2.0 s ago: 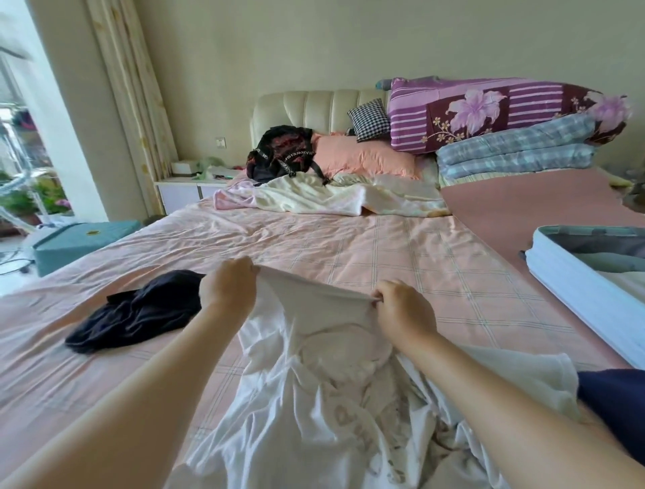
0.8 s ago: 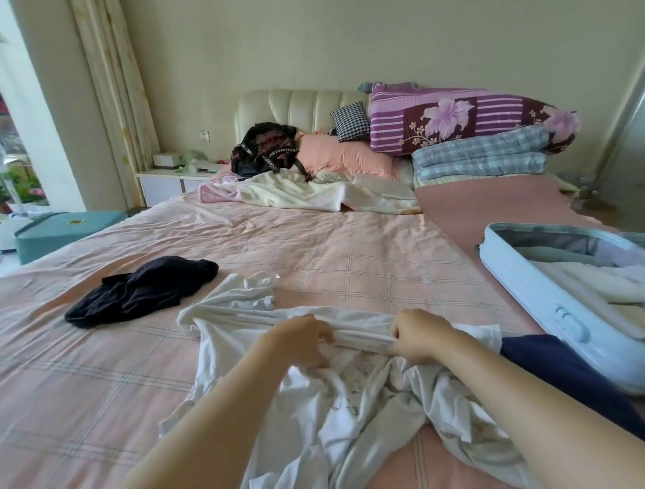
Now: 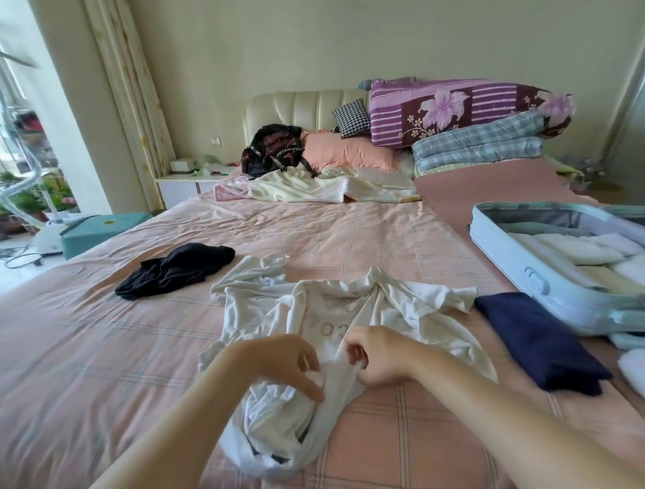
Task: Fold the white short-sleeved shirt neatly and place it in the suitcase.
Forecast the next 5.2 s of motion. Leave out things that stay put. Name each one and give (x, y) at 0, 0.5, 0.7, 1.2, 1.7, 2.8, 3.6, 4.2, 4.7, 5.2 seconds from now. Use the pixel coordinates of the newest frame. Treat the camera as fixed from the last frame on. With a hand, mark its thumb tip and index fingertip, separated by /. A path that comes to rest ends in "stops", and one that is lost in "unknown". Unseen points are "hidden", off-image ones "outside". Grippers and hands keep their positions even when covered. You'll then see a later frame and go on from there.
white short-sleeved shirt: (333, 338) (319, 347) (321, 365) (327, 348) (356, 363) (358, 363) (334, 385) (332, 352) (360, 309) (380, 317)
left hand: (324, 397)/(318, 373) (235, 368)/(220, 380) (252, 383)/(237, 386) (291, 345)/(294, 332) (303, 402)/(321, 370) (369, 333)/(378, 322) (202, 346)/(205, 350) (231, 316)/(248, 318) (292, 241)/(303, 230) (333, 282)/(317, 295)
right hand: (364, 368)/(353, 367) (432, 332)/(415, 327) (401, 361)/(382, 340) (380, 326)/(369, 344) (420, 394)/(382, 371) (483, 292)/(479, 292) (274, 356)/(271, 354) (304, 307)/(264, 289) (384, 231)/(383, 227) (347, 283)/(325, 279)

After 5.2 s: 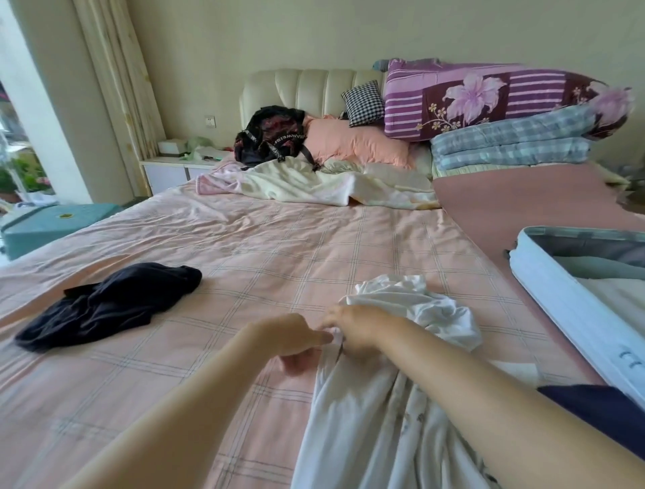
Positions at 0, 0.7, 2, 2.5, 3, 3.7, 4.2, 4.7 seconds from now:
white short-sleeved shirt: (393, 403) (367, 350) (347, 330) (338, 351) (344, 365) (350, 477) outside outside
left hand: (328, 341)/(303, 362) (300, 252)/(295, 235) (362, 396)/(358, 402) (335, 437)/(331, 390) (245, 413)/(271, 405) outside outside outside
right hand: (347, 341)/(317, 330) (383, 279)/(383, 234) (417, 416)/(396, 360) (441, 450)/(399, 385) (436, 415)/(427, 417) outside outside outside

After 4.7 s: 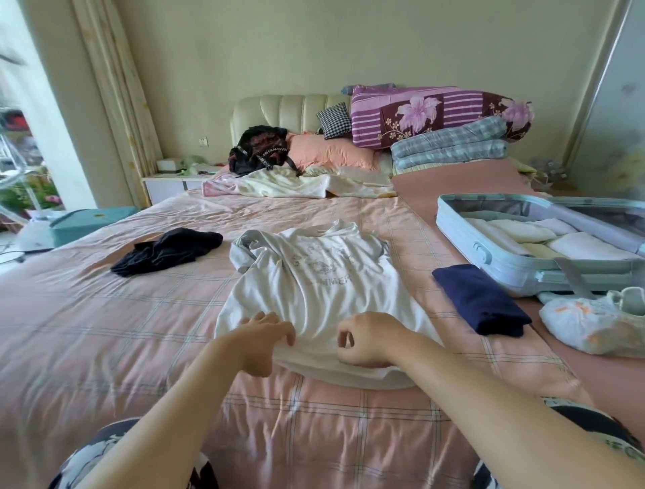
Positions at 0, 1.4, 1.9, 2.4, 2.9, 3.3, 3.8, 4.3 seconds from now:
white short-sleeved shirt: (321, 297) (308, 287) (300, 297) (300, 295) (308, 307) (319, 305) (329, 309) (332, 306)
left hand: (264, 356)/(295, 343) (244, 353)/(237, 351) (172, 350)/(181, 358) (270, 351)/(288, 354) (359, 367)/(362, 352) (399, 349)/(392, 361) (406, 386)/(408, 390) (360, 247)/(369, 250)
right hand: (338, 353)/(344, 351) (294, 339)/(290, 339) (314, 351)/(309, 353) (384, 333)/(377, 341) (422, 374)/(415, 347) (455, 321)/(436, 327) (440, 358)/(433, 371) (402, 250)/(395, 252)

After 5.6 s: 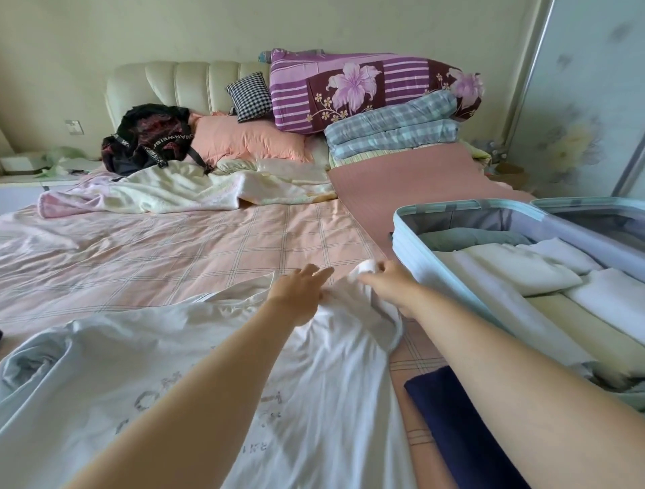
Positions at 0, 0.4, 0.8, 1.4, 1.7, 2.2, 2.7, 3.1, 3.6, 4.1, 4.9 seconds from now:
white short-sleeved shirt: (207, 413) (222, 405) (217, 434) (207, 454) (193, 461) (204, 450) (196, 445) (181, 435) (180, 427) (146, 438) (201, 422)
left hand: (313, 289)/(329, 270) (321, 288)/(325, 275) (276, 260)/(289, 263) (227, 340)/(227, 346) (158, 319)/(171, 294) (107, 358)/(159, 316) (107, 343)/(118, 330) (101, 331)/(101, 324) (64, 316)/(65, 313) outside (138, 304)/(144, 303)
right hand: (358, 275)/(364, 279) (398, 284)/(400, 278) (336, 234)/(331, 245) (293, 359)/(277, 331) (281, 353)/(253, 317) (262, 308)/(248, 295) (264, 300)/(262, 285) (215, 296)/(204, 289) (216, 291)/(224, 281) (82, 336)/(90, 305) (264, 293)/(273, 294)

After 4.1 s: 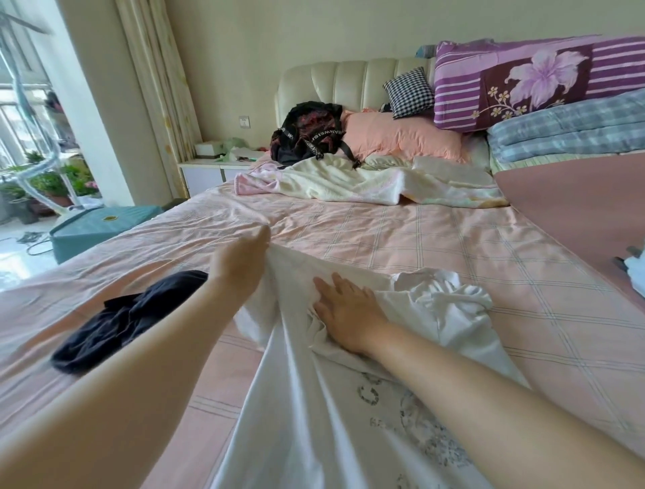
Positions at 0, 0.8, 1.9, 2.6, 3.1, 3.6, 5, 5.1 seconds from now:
white short-sleeved shirt: (368, 413) (400, 414) (408, 404) outside outside outside outside outside
left hand: (253, 247)/(263, 232) (347, 283)/(347, 283) (402, 320)/(409, 295) outside outside outside outside outside
right hand: (318, 302)/(317, 276) (471, 300)/(479, 302) (453, 336)/(452, 299) outside outside unknown

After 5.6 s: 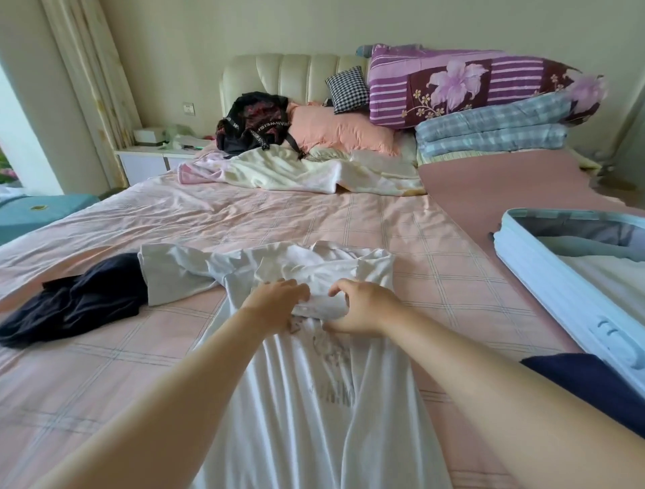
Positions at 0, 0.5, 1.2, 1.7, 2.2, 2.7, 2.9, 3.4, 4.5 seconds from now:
white short-sleeved shirt: (317, 388) (297, 373) (294, 356) (300, 357) (319, 356) (316, 352) (321, 351) (326, 350) (314, 416)
left hand: (282, 307)/(305, 295) (250, 288)/(262, 286) (158, 262)/(148, 269) (287, 218)/(288, 201) (294, 307)/(296, 292) (302, 293)/(292, 301) (294, 246)/(303, 250) (280, 236)/(290, 234) (244, 394)/(237, 372)
right hand: (327, 323)/(333, 299) (287, 286)/(293, 296) (228, 261)/(222, 265) (296, 214)/(297, 228) (366, 272)/(371, 254) (334, 245)/(339, 237) (350, 250)/(360, 250) (366, 248)/(376, 243) (258, 400)/(263, 368)

